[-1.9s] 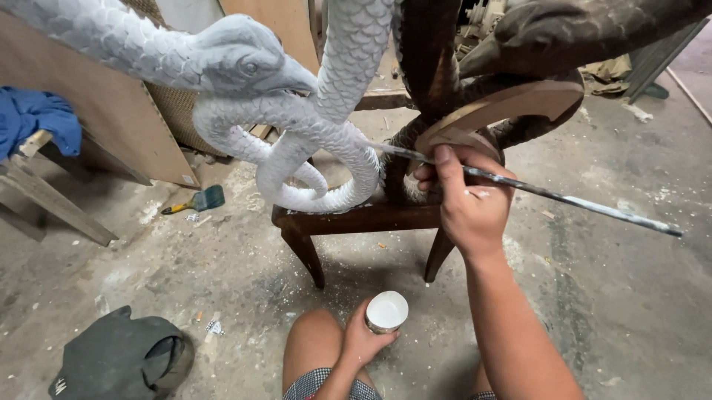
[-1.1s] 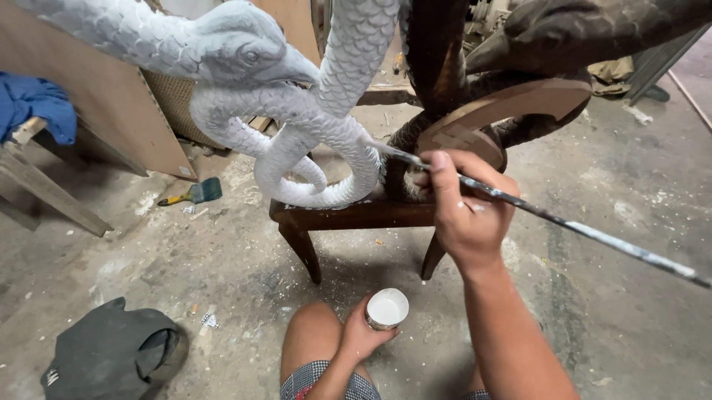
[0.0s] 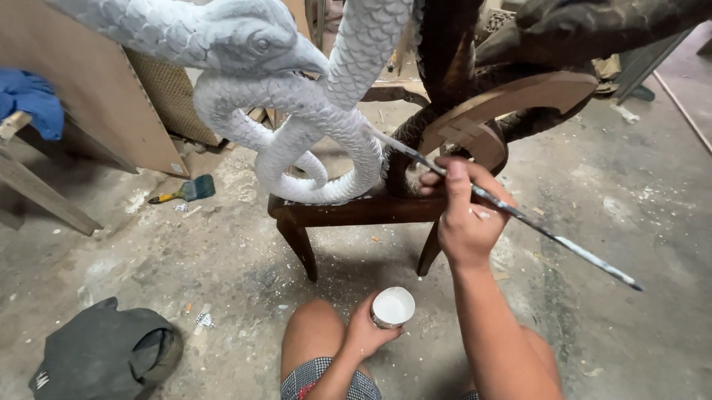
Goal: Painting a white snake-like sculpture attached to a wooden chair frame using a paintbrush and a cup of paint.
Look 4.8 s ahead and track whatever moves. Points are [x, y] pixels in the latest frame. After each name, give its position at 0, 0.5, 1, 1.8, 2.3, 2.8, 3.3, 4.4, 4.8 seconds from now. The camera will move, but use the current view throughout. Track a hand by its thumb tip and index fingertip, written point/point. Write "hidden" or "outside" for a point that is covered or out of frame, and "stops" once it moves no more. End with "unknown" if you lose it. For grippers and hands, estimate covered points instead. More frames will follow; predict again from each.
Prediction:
long thin paintbrush: [498, 203] [469, 254] [469, 251] [427, 292] [478, 285] [417, 296] [356, 278] stops
small cup of white paint: [392, 308] [392, 308] [392, 307] [389, 314] [383, 309] [375, 310] [370, 313] [370, 320] [373, 318]
left hand: [399, 331]/[386, 293] [398, 333]/[388, 295] [399, 332]/[385, 295] [396, 336]/[382, 296] [390, 331]/[374, 294] [381, 332]/[367, 295] [380, 335]/[369, 302] [385, 337]/[373, 310] [386, 337]/[371, 304]
right hand: [450, 165]/[436, 164] [421, 211]/[415, 196] [423, 213]/[421, 196] [402, 295]/[403, 302] [451, 283]/[446, 291] [395, 281]/[386, 257] [327, 253]/[324, 222] [326, 247]/[324, 218] [332, 247]/[328, 220]

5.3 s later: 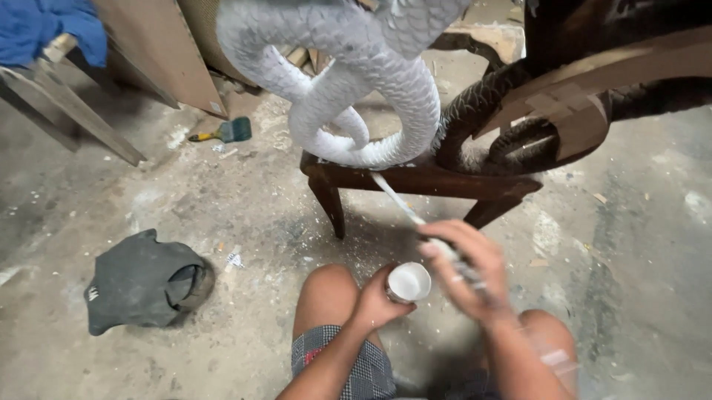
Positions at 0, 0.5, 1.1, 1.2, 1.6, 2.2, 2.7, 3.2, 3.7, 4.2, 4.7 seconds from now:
long thin paintbrush: [467, 272] [471, 262] [506, 272] [513, 277] [567, 274] [623, 173] [617, 184] [645, 166] [649, 129] [633, 148] [620, 184]
right hand: [426, 246]/[417, 231] [439, 263]/[438, 266] [460, 273]/[457, 280] [475, 272]/[469, 281] [532, 256]/[515, 262] [542, 119]/[518, 136] [542, 130]/[522, 132] [551, 106]/[525, 111] [560, 72]/[520, 74] [550, 84]/[517, 87] [537, 134]/[512, 136]

